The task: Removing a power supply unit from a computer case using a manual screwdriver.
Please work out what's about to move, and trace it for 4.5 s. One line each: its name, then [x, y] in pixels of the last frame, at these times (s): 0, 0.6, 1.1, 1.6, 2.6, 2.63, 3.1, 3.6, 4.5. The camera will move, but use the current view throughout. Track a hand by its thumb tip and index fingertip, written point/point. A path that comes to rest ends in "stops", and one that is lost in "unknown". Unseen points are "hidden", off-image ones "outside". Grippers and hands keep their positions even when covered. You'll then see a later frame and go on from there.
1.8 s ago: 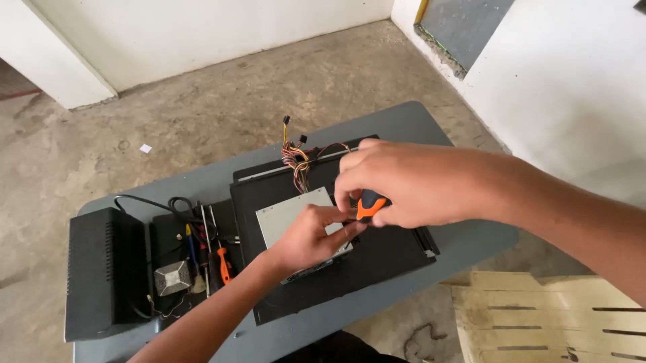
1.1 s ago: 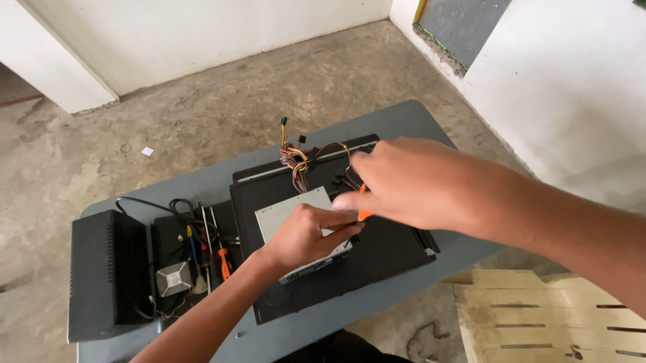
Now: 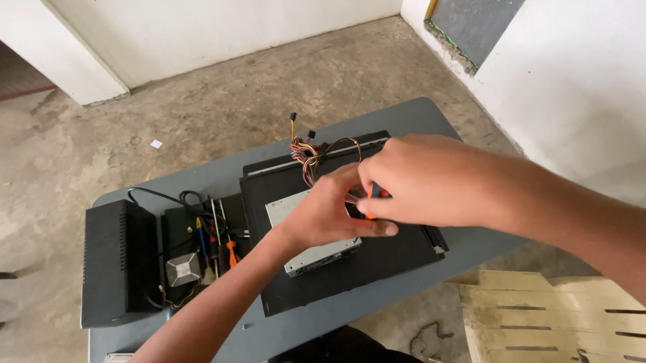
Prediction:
large orange and black screwdriver: [372, 205] [385, 204] [384, 208] [390, 211] [399, 146] [394, 146] [367, 140] [355, 142] [351, 140]
small silver screw: hidden [362, 238] [362, 239] [355, 244] [367, 257] [368, 257] [372, 262] stops
left hand: [392, 231]/[376, 201] [360, 243]/[382, 230] [351, 244]/[354, 244] [355, 248]/[355, 243] [394, 272]/[391, 264] [382, 258]/[381, 254] [338, 200]/[328, 183] [340, 198]/[329, 184] [335, 208]/[315, 177]
right hand: [366, 203]/[390, 209] [423, 183]/[390, 205] [404, 206]/[388, 203] [411, 213]/[397, 220] [396, 146]/[409, 133] [392, 144]/[405, 132] [370, 140]/[368, 127] [356, 140]/[359, 127] [368, 139]/[341, 128]

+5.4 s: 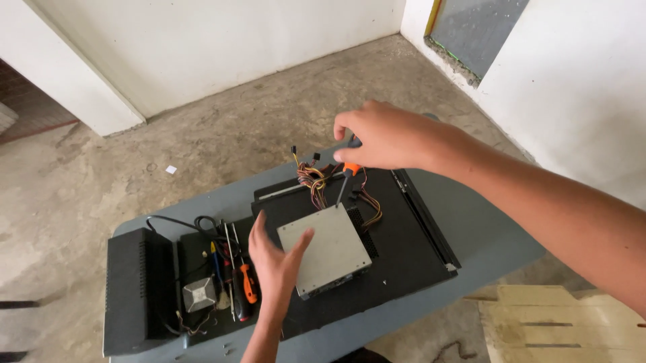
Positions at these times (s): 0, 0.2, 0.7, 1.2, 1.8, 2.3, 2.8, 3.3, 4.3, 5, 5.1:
large orange and black screwdriver: [350, 168] [344, 160] [350, 161] [356, 165] [356, 142] [362, 138] [366, 141] [370, 146] [281, 173] [277, 162] [283, 163]
left hand: [309, 231]/[261, 211] [312, 254]/[280, 246] [307, 253]/[286, 240] [305, 252]/[288, 239] [306, 248]/[287, 237] [306, 245]/[280, 237] [306, 245]/[280, 236] [303, 243]/[275, 238] [312, 234]/[279, 232] stops
right hand: [341, 158]/[345, 148] [353, 162]/[336, 149] [365, 158]/[338, 149] [376, 164]/[342, 153] [371, 114]/[365, 117] [391, 99]/[358, 120] [397, 94]/[366, 118] [414, 103]/[376, 117] [269, 138]/[275, 164] [291, 113]/[256, 129] [300, 116]/[270, 126]

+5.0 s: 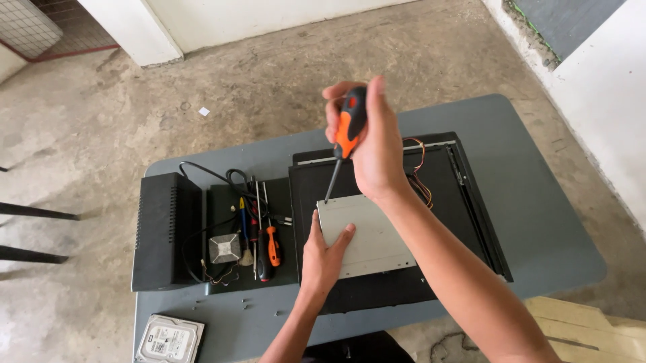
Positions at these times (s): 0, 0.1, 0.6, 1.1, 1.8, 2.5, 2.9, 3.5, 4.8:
large orange and black screwdriver: [346, 139] [355, 142] [335, 164] [329, 168] [341, 155] [565, 181] [621, 242] [588, 256] [455, 159]
small silver screw: [326, 202] [325, 202] [324, 203] [323, 205] [323, 202] [399, 208] [429, 249] hidden [401, 281]
left hand: [357, 223]/[317, 211] [358, 224]/[318, 211] [361, 223]/[320, 209] [344, 227]/[316, 208] [346, 228]/[313, 212] [401, 218]/[402, 208] [427, 257]/[433, 249] [412, 297]/[412, 288] [410, 213]/[393, 187]
right hand: [380, 79]/[326, 91] [393, 84]/[347, 90] [360, 108]/[325, 130] [312, 128]/[334, 129] [364, 74]/[335, 132] outside/[612, 144] outside outside [461, 105]/[450, 147]

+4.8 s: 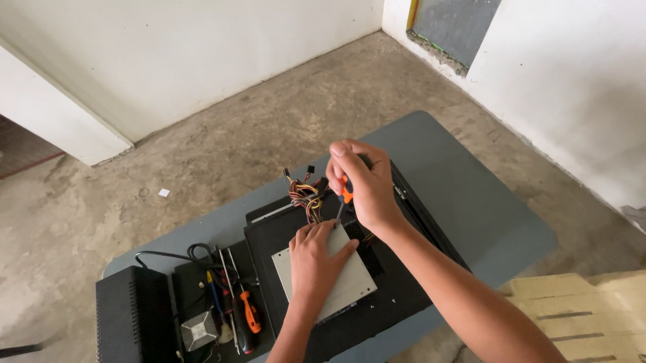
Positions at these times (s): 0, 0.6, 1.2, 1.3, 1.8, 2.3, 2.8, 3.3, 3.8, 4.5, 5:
large orange and black screwdriver: [347, 192] [357, 185] [345, 188] [351, 188] [363, 188] [362, 208] [358, 196] [365, 196] [361, 195] [370, 182] [371, 189]
left hand: [354, 241]/[335, 222] [356, 242]/[335, 221] [361, 244]/[334, 227] [363, 245]/[332, 224] [363, 242]/[334, 224] [364, 253]/[319, 224] [328, 261]/[266, 238] [316, 276]/[288, 270] [312, 278]/[282, 271] stops
right hand: [333, 148]/[342, 181] [343, 148]/[354, 159] [377, 127]/[330, 166] [346, 149]/[329, 166] [357, 181]/[367, 190] [354, 189]/[384, 193] [334, 183]/[364, 180] [351, 178]/[363, 185] [356, 209]/[346, 183] [359, 167]/[367, 166] [367, 174]/[377, 175]

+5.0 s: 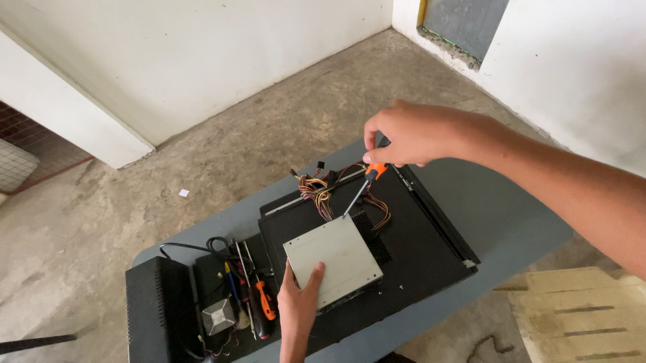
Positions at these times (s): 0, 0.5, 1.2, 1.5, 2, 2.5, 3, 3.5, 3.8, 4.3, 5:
large orange and black screwdriver: [373, 172] [365, 168] [376, 165] [386, 173] [395, 177] [399, 182] [402, 183] [378, 190] [381, 181] [383, 180] [377, 177]
grey power supply unit with coloured wires: [333, 262] [333, 261] [328, 261] [322, 255] [319, 256] stops
left hand: [319, 262]/[297, 254] [319, 263]/[301, 253] [314, 260]/[299, 248] [319, 238]/[276, 220] [363, 254]/[322, 217] [363, 260]/[328, 217] [360, 242]/[353, 218] [368, 261]/[312, 210] [368, 264]/[307, 211] [362, 260]/[306, 209] [363, 264]/[312, 210]
right hand: [369, 158]/[379, 160] [374, 172]/[364, 163] [385, 171]/[369, 158] [386, 163]/[391, 166] [399, 169]/[400, 172] [412, 182]/[407, 181] [418, 178]/[406, 179] [378, 168]/[410, 184] [396, 188]/[379, 184] [390, 185]/[374, 142] [393, 181]/[367, 130]

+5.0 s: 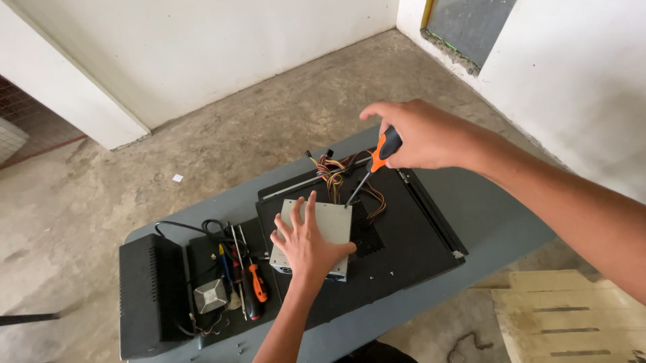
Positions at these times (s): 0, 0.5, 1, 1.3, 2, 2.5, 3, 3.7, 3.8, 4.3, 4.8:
large orange and black screwdriver: [378, 159] [373, 158] [372, 158] [370, 162] [380, 162] [393, 165] [399, 167] [373, 170] [381, 167] [393, 174] [404, 168]
left hand: [357, 247]/[311, 193] [353, 246]/[320, 204] [351, 247]/[322, 212] [354, 246]/[324, 215] [351, 246]/[322, 217] [351, 248]/[320, 218] [351, 248]/[320, 220] [352, 248]/[322, 223] [351, 246]/[322, 224] [346, 235]/[284, 196] [320, 236]/[294, 240]
right hand: [393, 163]/[371, 114] [385, 160]/[367, 129] [377, 162]/[363, 130] [360, 160]/[364, 138] [384, 160]/[369, 127] [394, 148]/[393, 151] [405, 154]/[406, 152] [378, 186]/[372, 165] [359, 163]/[376, 161] [416, 175]/[396, 167] [424, 179]/[410, 154]

